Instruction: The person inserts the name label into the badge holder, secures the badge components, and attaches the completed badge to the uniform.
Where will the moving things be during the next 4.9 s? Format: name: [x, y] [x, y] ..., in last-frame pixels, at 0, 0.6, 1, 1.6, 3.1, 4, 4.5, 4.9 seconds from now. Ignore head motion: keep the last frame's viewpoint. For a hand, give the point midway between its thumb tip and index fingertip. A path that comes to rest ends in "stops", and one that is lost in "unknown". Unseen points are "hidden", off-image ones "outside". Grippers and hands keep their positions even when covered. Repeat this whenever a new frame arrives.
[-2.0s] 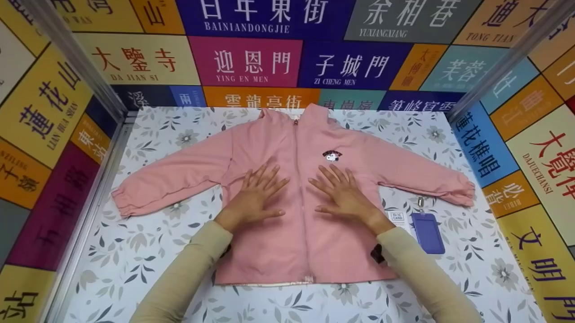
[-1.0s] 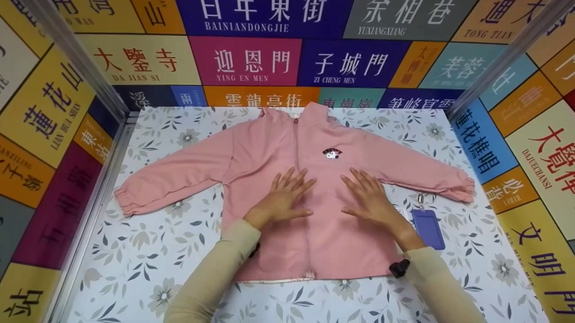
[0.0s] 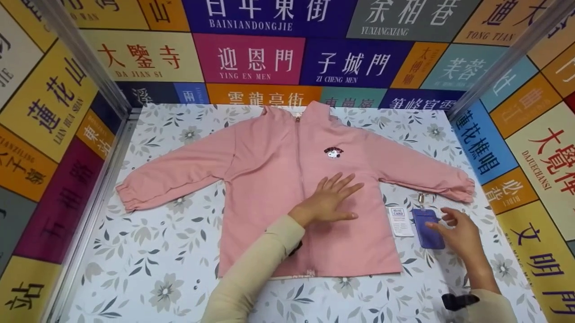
blue plastic badge holder: [427, 228] [427, 227] [428, 227] [426, 226] [405, 210] [316, 199] [295, 196] [292, 198]
metal badge clip with clear strap: [421, 198] [420, 198] [420, 199] [420, 198] [398, 178] [306, 169] [288, 165] [284, 167]
right hand: [438, 212] [439, 235] [440, 235] [442, 231] [426, 216] [336, 203] [315, 204] [313, 205]

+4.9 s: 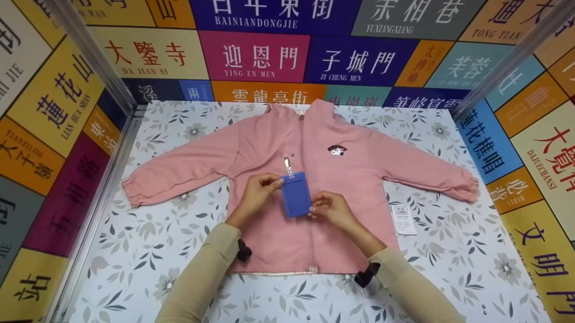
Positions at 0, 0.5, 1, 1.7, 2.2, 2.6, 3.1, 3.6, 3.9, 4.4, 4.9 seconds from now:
metal badge clip with clear strap: [287, 164] [288, 161] [296, 163] [304, 166] [307, 166] [305, 173] [305, 172] [304, 171] [304, 168] [304, 168] [309, 170]
left hand: [290, 176] [289, 176] [295, 177] [302, 179] [303, 179] [303, 181] [302, 181] [302, 179] [300, 173] [305, 166] [310, 169]
right hand: [316, 202] [315, 200] [319, 179] [317, 167] stops

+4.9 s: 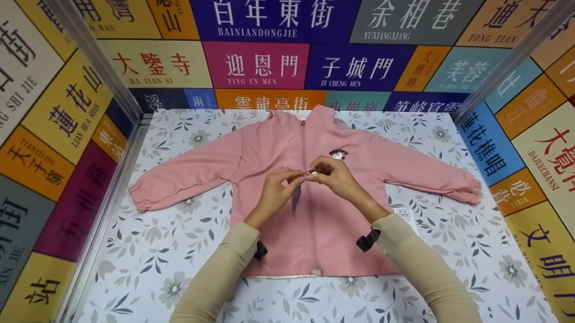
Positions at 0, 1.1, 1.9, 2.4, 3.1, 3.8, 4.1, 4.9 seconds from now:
blue plastic badge holder: [296, 196] [294, 197] [295, 194] hidden hidden [298, 187] stops
left hand: [311, 172] [310, 174] [309, 171] [307, 171] [305, 171] [302, 169] [302, 170] [303, 188]

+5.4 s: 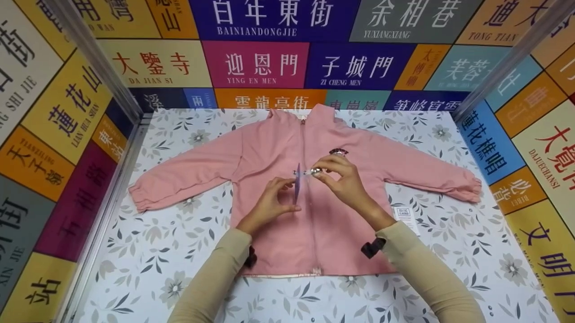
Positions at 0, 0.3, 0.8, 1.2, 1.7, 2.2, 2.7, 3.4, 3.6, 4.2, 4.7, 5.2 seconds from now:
blue plastic badge holder: [297, 184] [298, 183] [297, 181] [297, 181] [298, 183] [300, 185] [300, 186] [300, 184] [299, 182] [300, 188] [303, 194] [308, 203]
metal badge clip with clear strap: [314, 170] [318, 170] [328, 172] [331, 175] [332, 177] stops
left hand: [305, 190] [300, 190] [291, 185] [287, 180] [289, 181] [290, 185] [291, 186] [291, 184] [290, 183] [290, 187] [294, 193] [299, 200]
right hand: [318, 168] [324, 167] [333, 168] [335, 171] [337, 173] stops

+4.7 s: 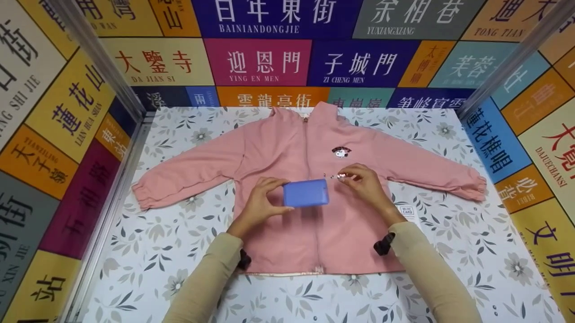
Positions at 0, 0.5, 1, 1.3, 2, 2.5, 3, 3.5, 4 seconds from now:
blue plastic badge holder: [305, 193] [311, 201] [313, 204] [313, 204] [312, 203] [312, 201] stops
left hand: [297, 191] [301, 199] [303, 201] [304, 201] [304, 201] [303, 198] stops
right hand: [344, 172] [344, 171] [342, 173] [343, 174] [344, 173] [342, 168] [324, 177] [326, 194] [328, 196]

